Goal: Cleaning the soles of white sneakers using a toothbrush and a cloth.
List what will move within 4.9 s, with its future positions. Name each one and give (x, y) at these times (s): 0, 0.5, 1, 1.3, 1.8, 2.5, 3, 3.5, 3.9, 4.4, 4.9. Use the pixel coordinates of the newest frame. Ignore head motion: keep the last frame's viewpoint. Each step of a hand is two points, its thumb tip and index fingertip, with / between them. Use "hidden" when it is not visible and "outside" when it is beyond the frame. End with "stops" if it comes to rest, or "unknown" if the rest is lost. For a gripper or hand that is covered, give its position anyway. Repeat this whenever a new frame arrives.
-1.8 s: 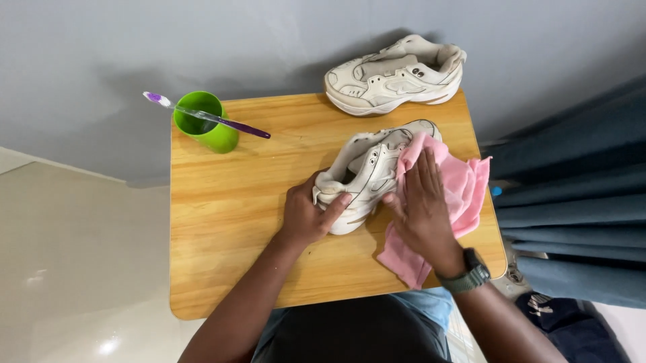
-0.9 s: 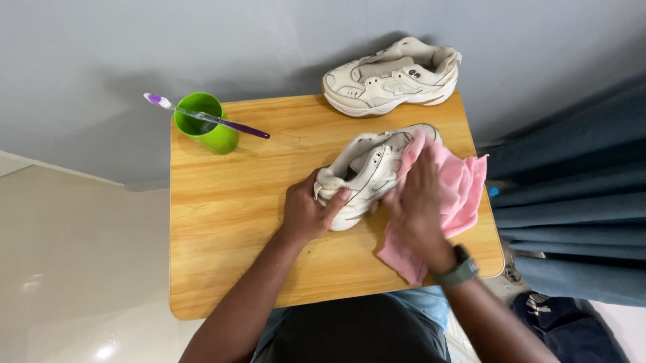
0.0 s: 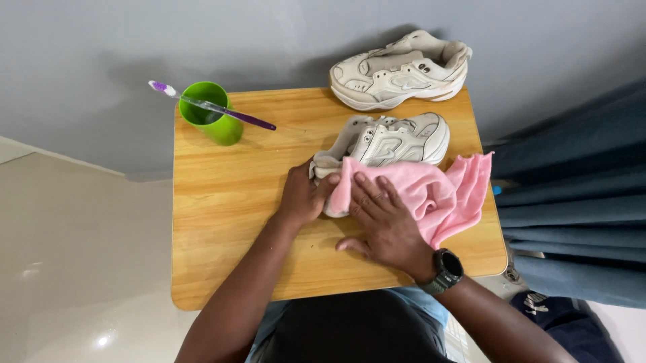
white sneaker: (384, 149) (384, 141) (392, 140) (391, 140) (395, 147) (397, 145) (401, 151) (380, 162) (351, 147) (376, 143) (382, 144)
pink cloth: (426, 196) (421, 188) (403, 184) (404, 187) (415, 192) (414, 194) (405, 215) (415, 220) (420, 202) (415, 195) (413, 195)
left hand: (340, 174)/(333, 168) (355, 222)/(332, 161) (354, 220)/(335, 165) (354, 221)/(340, 170) (353, 223)/(334, 170) (353, 219)/(342, 175) (370, 217)/(358, 163) (362, 219)/(341, 158) (358, 202)/(309, 156) (357, 203)/(308, 151) (362, 209)/(316, 152)
right hand: (332, 255)/(338, 194) (337, 244)/(328, 191) (356, 241)/(336, 191) (366, 237)/(348, 194) (349, 241)/(332, 197) (343, 234)/(328, 201) (341, 246)/(330, 216) (471, 201)/(477, 169) (456, 180)/(448, 184) (354, 207)/(346, 190) (342, 213)/(337, 193)

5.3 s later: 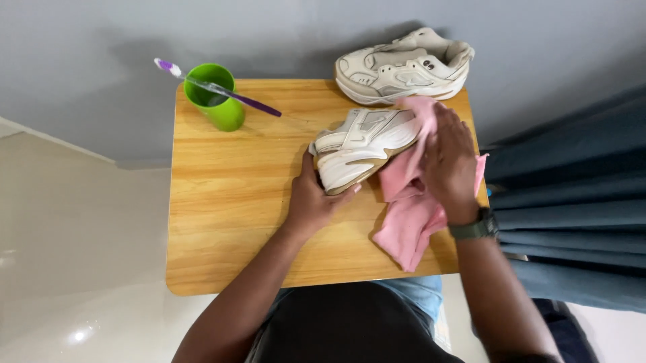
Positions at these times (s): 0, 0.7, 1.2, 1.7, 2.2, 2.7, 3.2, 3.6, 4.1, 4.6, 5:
white sneaker: (363, 143) (366, 146) (376, 154) (383, 150) (379, 159) (378, 176) (365, 180) (367, 175) (374, 174) (375, 163) (379, 166)
pink cloth: (414, 192) (417, 197) (421, 198) (417, 202) (419, 205) (431, 217) (424, 213) (422, 210) (422, 205) (419, 202) (417, 203)
left hand: (364, 180)/(316, 134) (346, 179)/(299, 126) (342, 174)/(322, 132) (368, 174)/(370, 136) (358, 180)/(355, 179) (345, 195)/(333, 167) (313, 204)/(285, 157) (320, 202)/(291, 149) (323, 195)/(296, 143) (339, 200)/(306, 138) (338, 206)/(314, 145)
right hand: (430, 132)/(429, 106) (445, 129)/(436, 110) (453, 140)/(451, 125) (430, 152)/(449, 130) (461, 145)/(452, 132) (419, 167)/(423, 139) (426, 176)/(437, 135) (427, 177)/(441, 137) (426, 178)/(439, 137) (428, 167)/(453, 155) (428, 164)/(457, 141)

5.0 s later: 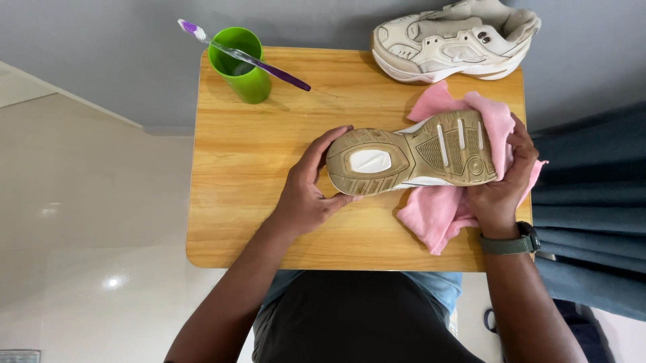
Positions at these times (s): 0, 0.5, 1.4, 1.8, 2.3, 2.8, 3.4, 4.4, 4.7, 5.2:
white sneaker: (412, 155) (410, 154) (403, 162) (391, 151) (388, 151) (398, 153) (394, 145) (395, 150) (378, 161) (397, 147)
pink cloth: (449, 199) (448, 198) (465, 183) (465, 166) (467, 167) (475, 168) (472, 164) (485, 183) (483, 183) (461, 189)
left hand: (362, 195)/(343, 127) (377, 207)/(344, 120) (382, 202)/(358, 141) (382, 203)/(358, 146) (382, 199)/(355, 148) (379, 199)/(351, 143) (378, 193)/(345, 135) (376, 195)/(344, 136) stops
right hand: (468, 157)/(506, 133) (463, 155)/(498, 139) (466, 211)/(451, 182) (397, 185)/(391, 168) (403, 180)/(395, 170) (418, 197)/(410, 183) (398, 191)/(389, 167) (389, 177)/(391, 172) (375, 143)/(391, 139) (350, 188)/(341, 176)

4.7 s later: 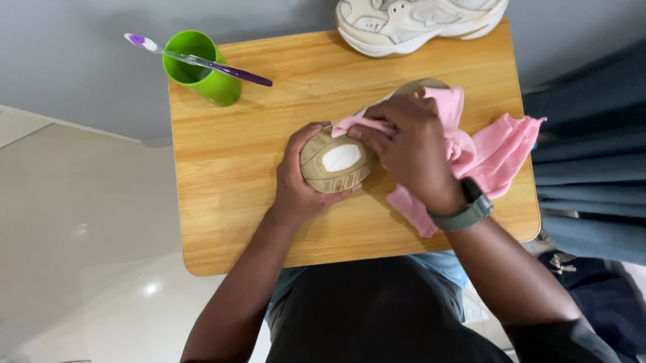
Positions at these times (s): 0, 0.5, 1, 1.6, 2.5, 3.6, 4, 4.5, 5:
white sneaker: (355, 147) (372, 131) stops
pink cloth: (466, 156) (440, 167) (458, 164) (440, 174) (446, 173) (449, 176) (454, 168) (447, 172) (453, 170)
right hand: (348, 130)/(365, 123) (328, 180)/(317, 170) (375, 165)/(369, 148) (338, 188)/(324, 169) (340, 182)/(324, 164) (350, 193)/(335, 176) (365, 177)/(353, 156) (376, 183)/(362, 158) (387, 183)/(374, 160)

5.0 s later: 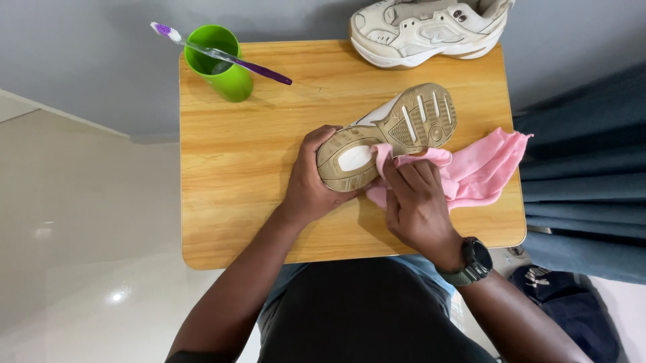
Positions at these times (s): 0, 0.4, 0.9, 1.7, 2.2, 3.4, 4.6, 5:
pink cloth: (456, 173) (448, 175) (445, 175) (469, 173) (440, 178) (428, 97) (464, 102) (466, 105)
left hand: (368, 182)/(329, 130) (367, 180)/(327, 127) (366, 179)/(330, 127) (370, 182)/(332, 127) (367, 179)/(329, 127) (365, 184)/(333, 122) (344, 151)/(312, 108) (334, 142)/(309, 102)
right hand: (394, 183)/(382, 161) (471, 162)/(461, 155) (468, 166)/(464, 153) (550, 161)/(548, 139) (436, 179)/(453, 165) (418, 111)/(432, 95) (455, 113)/(482, 102) (458, 117)/(484, 105)

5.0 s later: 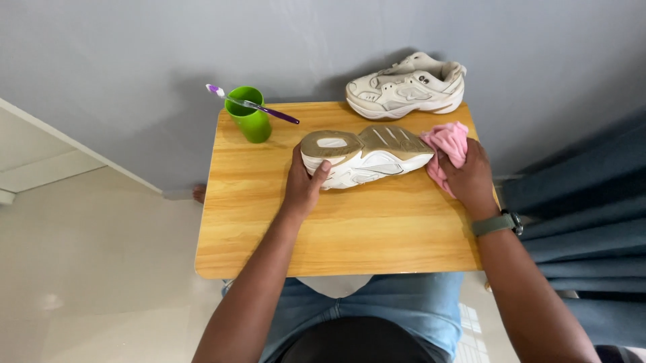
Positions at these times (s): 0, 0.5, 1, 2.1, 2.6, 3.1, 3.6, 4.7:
white sneaker: (365, 156) (368, 159) (374, 158) (365, 152) (364, 153) (362, 152) (362, 156) (377, 94)
white sneaker: (406, 91) (406, 91) (406, 91) (406, 91) (406, 91) (406, 91) (406, 91) (477, 57)
left hand: (329, 160)/(311, 136) (310, 142)/(302, 135) (313, 148)/(313, 164) (304, 149)/(301, 156) (297, 152)/(296, 143) (326, 182)/(309, 136) (326, 192)/(316, 144) (350, 127)/(323, 93)
right hand: (438, 153)/(459, 145) (412, 175)/(439, 134) (430, 159)/(440, 143) (442, 153)/(440, 151) (442, 152)/(442, 146) (410, 179)/(431, 141) (442, 111)/(484, 68) (540, 74)/(493, 86)

